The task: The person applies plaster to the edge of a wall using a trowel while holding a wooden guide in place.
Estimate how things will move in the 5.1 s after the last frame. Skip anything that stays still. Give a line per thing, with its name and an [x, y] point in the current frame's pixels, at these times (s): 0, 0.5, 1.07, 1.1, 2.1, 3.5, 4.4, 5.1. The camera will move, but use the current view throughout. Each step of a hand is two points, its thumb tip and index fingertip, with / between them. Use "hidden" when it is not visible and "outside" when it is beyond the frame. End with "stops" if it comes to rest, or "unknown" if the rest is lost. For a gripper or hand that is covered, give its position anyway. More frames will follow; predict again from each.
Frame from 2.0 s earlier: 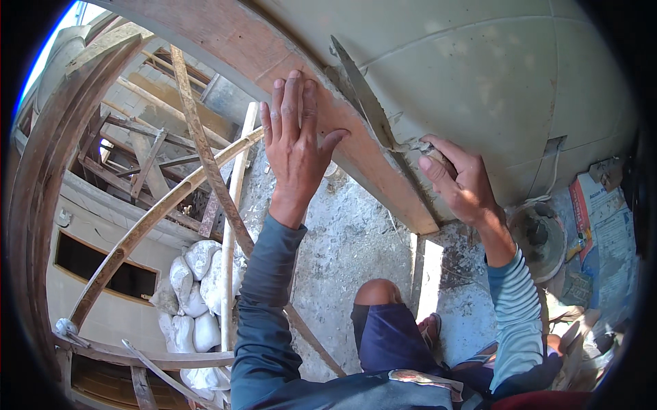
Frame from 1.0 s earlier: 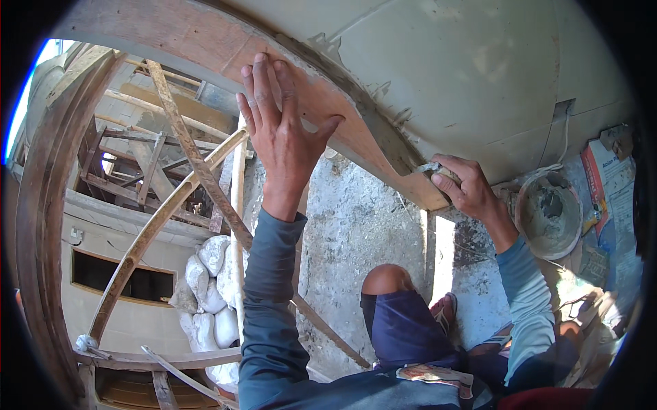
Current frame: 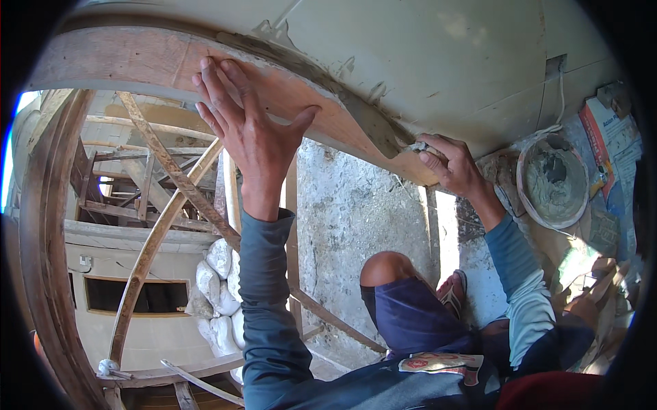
metal trowel with wooden handle: [386, 139] [365, 111] [393, 126] [397, 134] [323, 81] [368, 107] [310, 71] [404, 150]
left hand: [312, 105]/[229, 53] [315, 105]/[231, 54] [317, 106]/[235, 55] [317, 106]/[235, 55] [321, 106]/[243, 52] [313, 106]/[235, 57] [317, 103]/[237, 51] [310, 104]/[231, 53]
right hand: [423, 152]/[423, 134] [414, 110]/[412, 101] [429, 127]/[425, 130] [428, 127]/[422, 128] [372, 79]/[374, 65] [407, 108]/[404, 109] [356, 69]/[369, 61] [433, 159]/[434, 144]

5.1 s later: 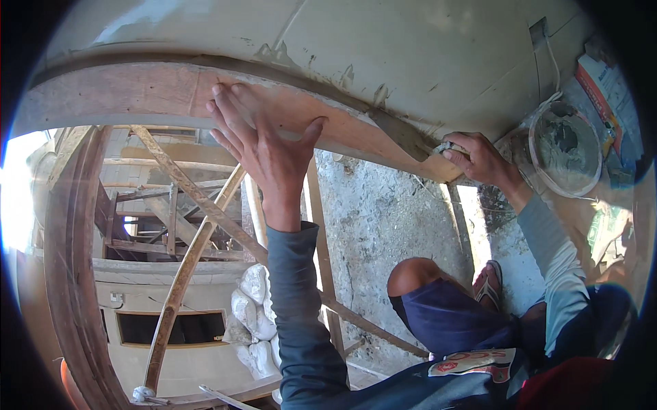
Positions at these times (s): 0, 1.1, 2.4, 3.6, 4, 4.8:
metal trowel with wooden handle: [417, 146] [476, 185] [462, 176] [281, 86] [272, 60] [568, 134]
left hand: [319, 116]/[237, 78] [325, 112]/[236, 74] [317, 117]/[235, 76] [293, 104]/[253, 80] [303, 104]/[247, 70] [289, 103]/[238, 70]
right hand: [446, 150]/[445, 135] [492, 188]/[494, 183] [480, 170]/[489, 187] [334, 74]/[349, 71] [328, 45]/[346, 33] [594, 151]/[595, 146]

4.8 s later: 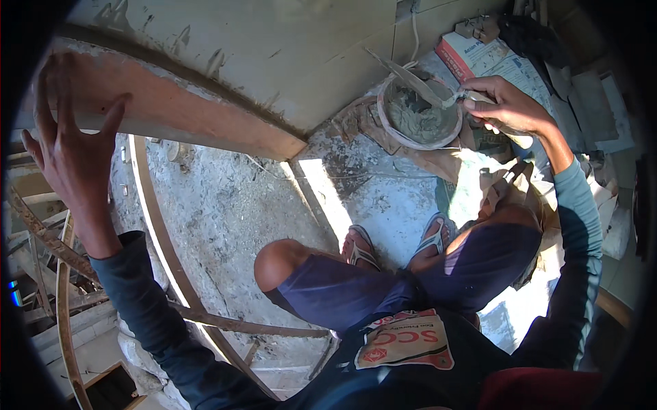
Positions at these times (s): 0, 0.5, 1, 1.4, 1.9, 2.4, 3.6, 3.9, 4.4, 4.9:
metal trowel with wooden handle: [433, 97] [430, 120] [428, 105] [469, 89] outside [53, 92] [102, 37] [57, 69] [102, 41] [148, 54]
left hand: [119, 90]/[75, 50] [114, 99]/[69, 64] [111, 96]/[73, 58] unknown
right hand: [466, 110]/[464, 106] [437, 117]/[444, 119] [444, 111]/[445, 127] [499, 114]/[483, 129] outside [116, 110]/[110, 46] [173, 52]/[169, 7] [102, 93]/[101, 50] [175, 13]/[182, 1] [220, 24]/[210, 24]

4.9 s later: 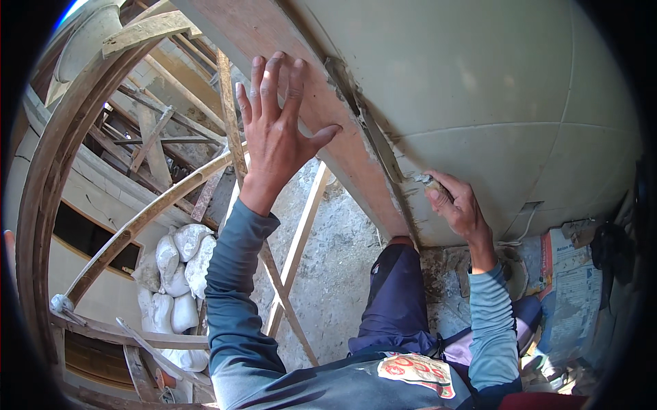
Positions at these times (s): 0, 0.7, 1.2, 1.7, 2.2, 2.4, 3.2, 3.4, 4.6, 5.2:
metal trowel with wooden handle: [390, 164] [379, 146] [406, 152] [399, 153] [341, 116] [377, 120] [386, 146] [383, 165] [372, 111] [326, 70]
left hand: [338, 128]/[305, 58] [340, 128]/[309, 60] [340, 130]/[311, 60] [332, 119]/[310, 60] [303, 94]/[284, 49] [305, 94]/[286, 47] [321, 104]/[280, 38] [323, 106]/[283, 37] [323, 109]/[280, 40] [318, 104]/[281, 38]
right hand: [431, 189]/[425, 174] [424, 165]/[414, 150] [439, 178]/[424, 167] [434, 179]/[419, 168] [385, 157]/[388, 135] [418, 156]/[415, 139] [426, 171]/[421, 159] [421, 184]/[416, 169] [416, 131]/[405, 126] [380, 105]/[383, 92]

